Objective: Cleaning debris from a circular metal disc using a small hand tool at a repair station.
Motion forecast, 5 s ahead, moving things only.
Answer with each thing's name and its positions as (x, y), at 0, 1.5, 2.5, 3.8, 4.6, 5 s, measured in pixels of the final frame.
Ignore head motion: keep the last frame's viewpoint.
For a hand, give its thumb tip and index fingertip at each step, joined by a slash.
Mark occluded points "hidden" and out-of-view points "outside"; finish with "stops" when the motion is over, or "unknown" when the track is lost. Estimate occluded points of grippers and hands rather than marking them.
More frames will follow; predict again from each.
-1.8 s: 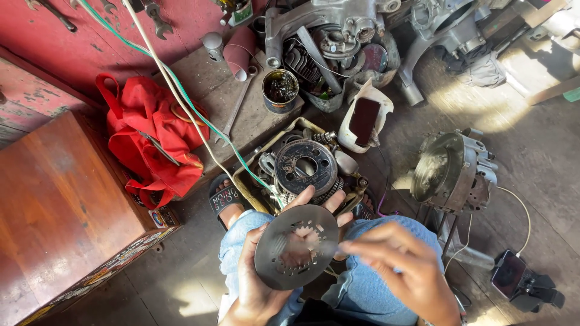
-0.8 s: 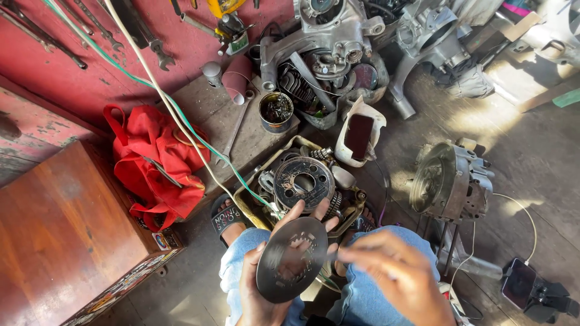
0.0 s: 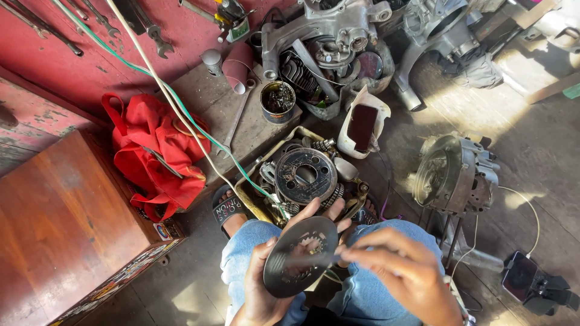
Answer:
toothed metal clutch disc: (300, 256) (296, 250) (287, 241) (292, 248) stops
blue-handled toothbrush: (333, 259) (344, 249) (321, 260) (335, 247) (339, 230) (327, 264)
left hand: (275, 238)/(316, 200) (264, 231)/(304, 190) (250, 222)/(283, 181) (264, 227)/(299, 188) stops
right hand: (365, 260)/(348, 251) (361, 257)/(345, 245) (357, 263)/(337, 250) (362, 256)/(341, 242) (367, 256)/(348, 240) (353, 264)/(334, 250)

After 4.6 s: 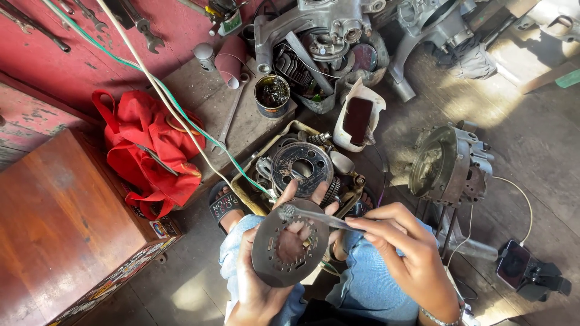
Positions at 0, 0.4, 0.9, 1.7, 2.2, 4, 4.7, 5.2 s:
toothed metal clutch disc: (290, 243) (290, 242) (288, 242) (289, 242) (289, 239) (245, 223) (319, 261) (336, 190)
blue-handled toothbrush: (335, 222) (324, 256) (333, 224) (326, 249) (315, 267) (460, 106) (400, 219) (375, 174)
left hand: (261, 223)/(296, 182) (257, 221)/(296, 181) (255, 222)/(293, 181) (256, 224)/(298, 184) (254, 223)/(297, 183) (211, 236)/(233, 205) (291, 224)/(339, 207) (322, 162)/(353, 157)
right hand: (364, 247)/(344, 231) (350, 255)/(331, 241) (359, 244)/(344, 229) (352, 254)/(336, 242) (356, 258)/(335, 247) (445, 114)/(443, 101) (404, 196)/(408, 202) (381, 160)/(395, 153)

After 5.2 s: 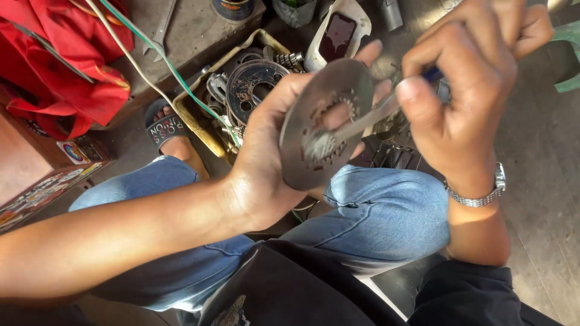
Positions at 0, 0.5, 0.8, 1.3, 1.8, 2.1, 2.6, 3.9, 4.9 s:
toothed metal clutch disc: (326, 125) (356, 128) (351, 131) (355, 115) (367, 119) (363, 124) (358, 117) (351, 116) (342, 122)
blue-handled toothbrush: (385, 107) (403, 97) (433, 71) (421, 82) (484, 57) (458, 69) (482, 49) (406, 86) (419, 75)
left hand: (313, 78)/(358, 77) (355, 70)/(400, 89) (356, 72)/(405, 83) (367, 62)/(400, 82) (376, 61)/(432, 70) (369, 65)/(412, 84) (366, 60)/(414, 71) (363, 61)/(402, 69) (346, 61)/(391, 90)
right hand: (411, 85)/(413, 80) (426, 95)/(432, 61) (440, 98)/(474, 30) (437, 85)/outside (476, 77)/outside (457, 86)/(542, 7) (476, 68)/outside (404, 106)/(467, 26) (418, 80)/(486, 21)

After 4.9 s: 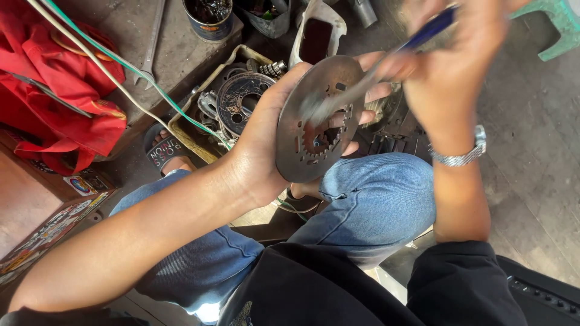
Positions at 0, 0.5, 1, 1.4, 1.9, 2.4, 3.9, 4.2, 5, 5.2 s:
toothed metal clutch disc: (320, 120) (321, 120) (319, 121) (318, 123) (322, 126) (332, 135) (328, 125) (334, 134) (324, 129) (329, 131)
blue-handled toothbrush: (382, 68) (402, 55) (367, 95) (360, 105) (367, 99) (399, 66) (355, 96) (369, 79) (368, 70) (373, 66)
left hand: (313, 64)/(360, 85) (313, 66)/(376, 60) (314, 59)/(370, 70) (324, 63)/(376, 65) (323, 70)/(365, 99) (335, 79)/(378, 86) (337, 75)/(345, 78) (343, 75)/(357, 88) (322, 67)/(350, 82) (323, 68)/(347, 83)
right hand: (381, 73)/(432, 12) (400, 68)/outside (380, 109)/(421, 5) (368, 122)/(414, 40) (372, 120)/(413, 46) (401, 83)/(437, 26) (361, 96)/(390, 38) (385, 74)/(430, 1) (373, 66)/(415, 5) (377, 64)/(413, 5)

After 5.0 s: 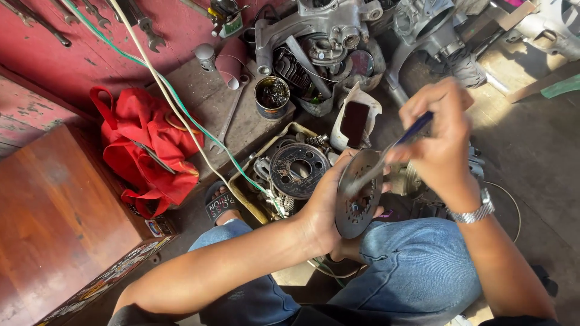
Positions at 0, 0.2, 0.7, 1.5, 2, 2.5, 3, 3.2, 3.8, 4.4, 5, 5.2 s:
toothed metal clutch disc: (359, 194) (363, 195) (357, 195) (359, 194) (362, 195) (360, 194) (365, 199) (363, 200) (368, 206) (368, 205) (360, 198) (359, 200)
blue-handled toothbrush: (390, 152) (394, 149) (409, 137) (410, 131) (401, 150) (383, 168) (389, 163) (413, 144) (389, 182) (424, 145) (379, 177) (398, 152)
left hand: (356, 149)/(379, 159) (357, 150)/(376, 160) (356, 153)/(377, 158) (353, 149)/(381, 157) (363, 151)/(380, 159) (360, 151)/(378, 160) (366, 155)/(382, 161) (364, 155)/(381, 163) (378, 167)/(387, 175) (373, 153)/(396, 174) (365, 154)/(378, 164) (362, 151)/(386, 166)
right hand: (393, 151)/(421, 111) (397, 149)/(421, 110) (408, 139)/(434, 107) (407, 132)/(436, 99) (402, 145)/(430, 109) (386, 165)/(412, 122) (393, 162)/(412, 119) (413, 140)/(437, 105) (396, 182)/(422, 133) (423, 147)/(453, 109) (388, 167)/(412, 129) (398, 151)/(421, 118)

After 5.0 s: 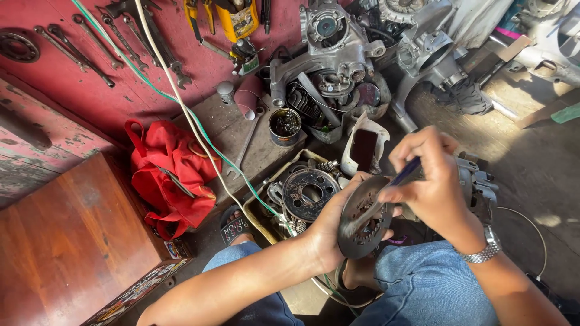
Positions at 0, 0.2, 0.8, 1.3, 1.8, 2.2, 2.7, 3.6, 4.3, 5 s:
toothed metal clutch disc: (366, 217) (365, 219) (361, 214) (364, 217) (364, 219) (361, 218) (354, 214) (358, 211) stops
blue-handled toothbrush: (382, 197) (399, 175) (380, 191) (376, 197) (382, 183) (377, 190) (392, 165) (383, 183) (383, 187) (381, 187)
left hand: (369, 177)/(381, 186) (367, 174)/(388, 188) (361, 169)/(383, 179) (363, 173)/(384, 187) (359, 174)/(389, 186) (357, 174)/(384, 187) (348, 170)/(380, 180) (355, 170)/(379, 176) (358, 174)/(384, 182) (360, 174)/(380, 182)
right hand: (389, 187)/(410, 154) (398, 173)/(418, 144) (385, 183)/(402, 152) (380, 189)/(400, 157) (385, 178)/(406, 147) (382, 185)/(399, 153) (386, 164)/(405, 139) (391, 178)/(406, 145) (389, 180)/(407, 145) (386, 181)/(407, 147)

